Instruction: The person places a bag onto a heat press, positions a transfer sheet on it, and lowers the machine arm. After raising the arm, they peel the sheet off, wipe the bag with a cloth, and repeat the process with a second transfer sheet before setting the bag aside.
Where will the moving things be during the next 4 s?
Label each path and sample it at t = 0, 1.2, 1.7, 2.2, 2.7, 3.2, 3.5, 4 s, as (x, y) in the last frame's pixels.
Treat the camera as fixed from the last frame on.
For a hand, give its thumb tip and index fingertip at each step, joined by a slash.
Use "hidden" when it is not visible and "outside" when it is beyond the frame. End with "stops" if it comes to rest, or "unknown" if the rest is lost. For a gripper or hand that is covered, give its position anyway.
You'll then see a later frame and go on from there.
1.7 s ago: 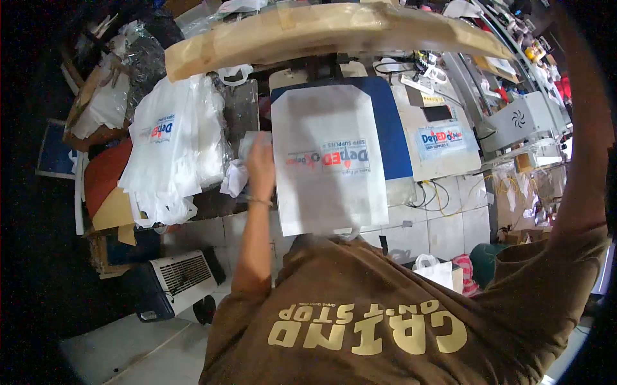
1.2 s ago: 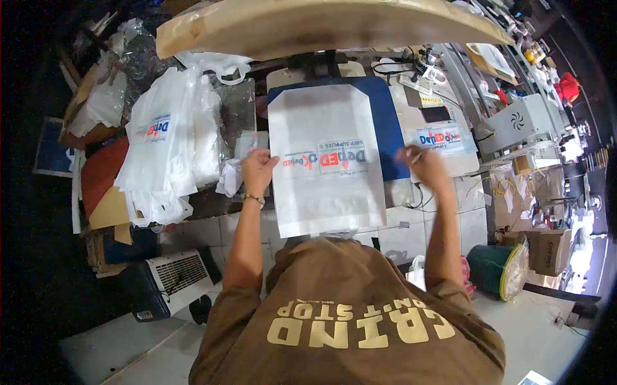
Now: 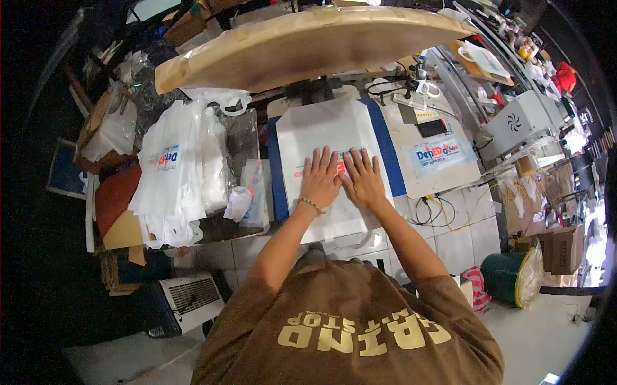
crumpled white cloth: (238, 203) (285, 168) (341, 152) (355, 152) (345, 151) (344, 158) (346, 158) (363, 156)
left hand: (339, 174)/(334, 152) (280, 171)/(282, 161) (348, 163)/(351, 156) (354, 159)/(355, 154) (351, 153)/(351, 149) (348, 157)/(347, 153) (349, 158)/(348, 153) (363, 155)/(362, 150)
right hand: (343, 174)/(348, 154) (372, 188)/(377, 173) (378, 190)/(385, 172) unknown

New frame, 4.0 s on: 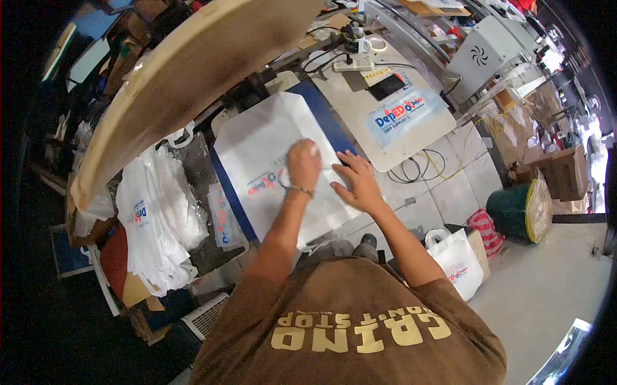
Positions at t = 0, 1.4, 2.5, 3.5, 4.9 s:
crumpled white cloth: (307, 152) (282, 166) (287, 161) (256, 194) (273, 184)
left hand: (310, 148)/(307, 142) (289, 164)/(290, 156) (297, 156)/(296, 149) (271, 181)/(269, 174) (277, 180)/(275, 175)

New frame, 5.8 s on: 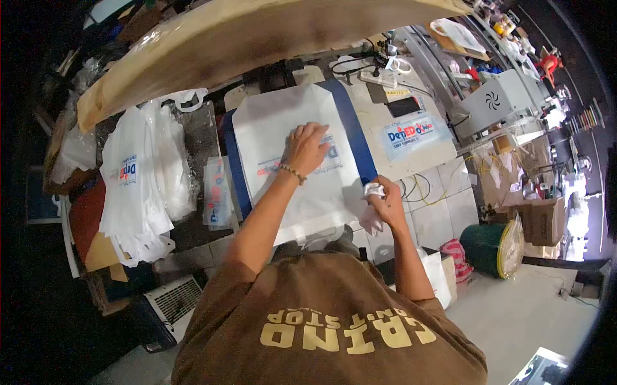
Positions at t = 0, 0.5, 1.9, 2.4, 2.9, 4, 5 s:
white printed tote bag: (294, 162) (294, 162) (294, 162) (297, 164) (300, 165) (444, 324) (430, 286)
clear logo transfer sheet: (299, 161) (299, 161) (280, 182) (216, 266) hidden hidden hidden
crumpled white cloth: (372, 204) (380, 190) (360, 168) (367, 188) (359, 207) (406, 301) hidden
left hand: (324, 141)/(325, 131) (322, 156)/(322, 153) (308, 202)/(306, 204) (245, 277)/(239, 278) (250, 259)/(244, 261) (261, 242)/(254, 245) (319, 245)/(325, 235)
right hand: (368, 193)/(370, 189) (353, 162)/(350, 153) (351, 161)/(347, 151) (357, 182)/(367, 176) (352, 194)/(368, 187) (421, 305)/(420, 308) (388, 286)/(388, 289)

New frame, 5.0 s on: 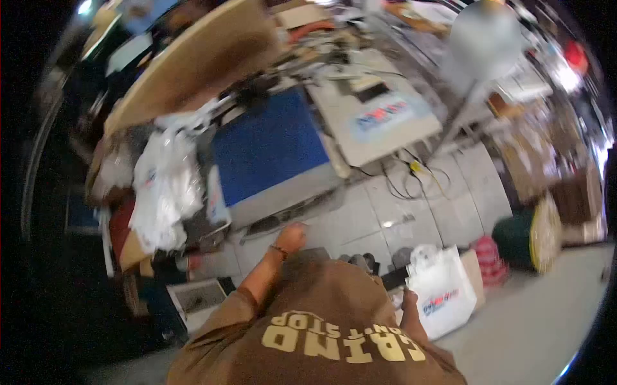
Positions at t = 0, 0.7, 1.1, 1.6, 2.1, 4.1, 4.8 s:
white printed tote bag: (152, 188) (152, 188) (152, 188) (152, 188) (143, 185) (269, 155) (255, 152)
clear logo transfer sheet: (148, 178) (148, 178) (148, 178) (148, 178) (140, 175) (269, 149) (267, 151)
crumpled white cloth: hidden (348, 239) (226, 156) (220, 127) (228, 164) (341, 202) (280, 178)
heat press arm with upper platen: (198, 67) (198, 67) (198, 67) (198, 67) (198, 67) (199, 67) (168, 89)
left hand: (298, 232)/(304, 223) (163, 202)/(152, 196) (160, 198)/(153, 193) (163, 205)/(156, 199) (133, 192)/(134, 196) unknown
right hand: (400, 287)/(401, 290) (329, 215)/(335, 219) (230, 117)/(223, 120) (230, 85)/(215, 88) (219, 132)/(218, 145) (321, 173)/(334, 178) (261, 173)/(277, 174)

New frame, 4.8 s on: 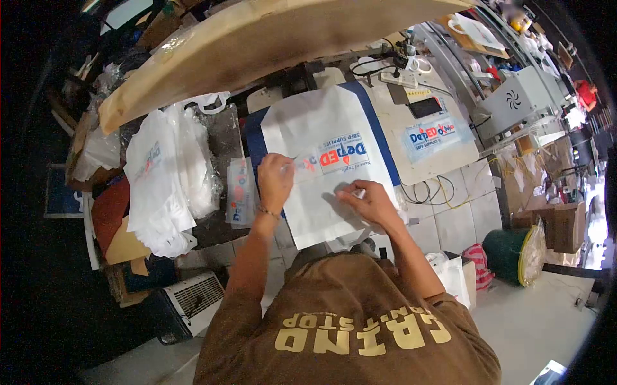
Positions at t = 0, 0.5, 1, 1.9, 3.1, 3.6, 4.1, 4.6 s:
crumpled white cloth: (359, 204) (347, 199) (355, 204) (360, 183) (365, 188) stops
left hand: (295, 165)/(289, 160) (305, 178)/(301, 173) (283, 159)/(277, 153) (305, 154)/(301, 146) (312, 153)/(303, 151) stops
right hand: (338, 196)/(349, 196) (329, 175)/(334, 172) (313, 192)/(319, 185) (346, 157)/(354, 153) stops

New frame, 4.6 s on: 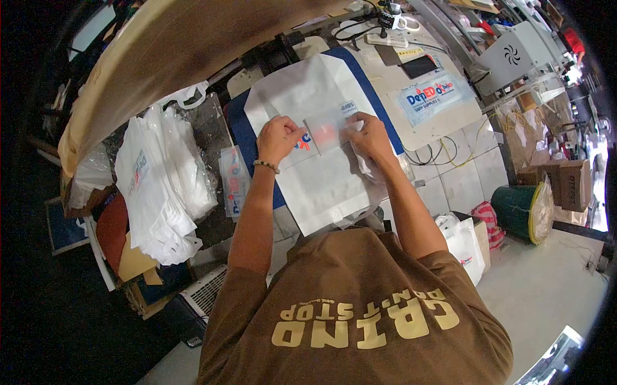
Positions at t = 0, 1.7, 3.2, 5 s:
crumpled white cloth: (367, 162) hidden (393, 200) hidden
heat press arm with upper platen: (183, 46) hidden (326, 138) hidden

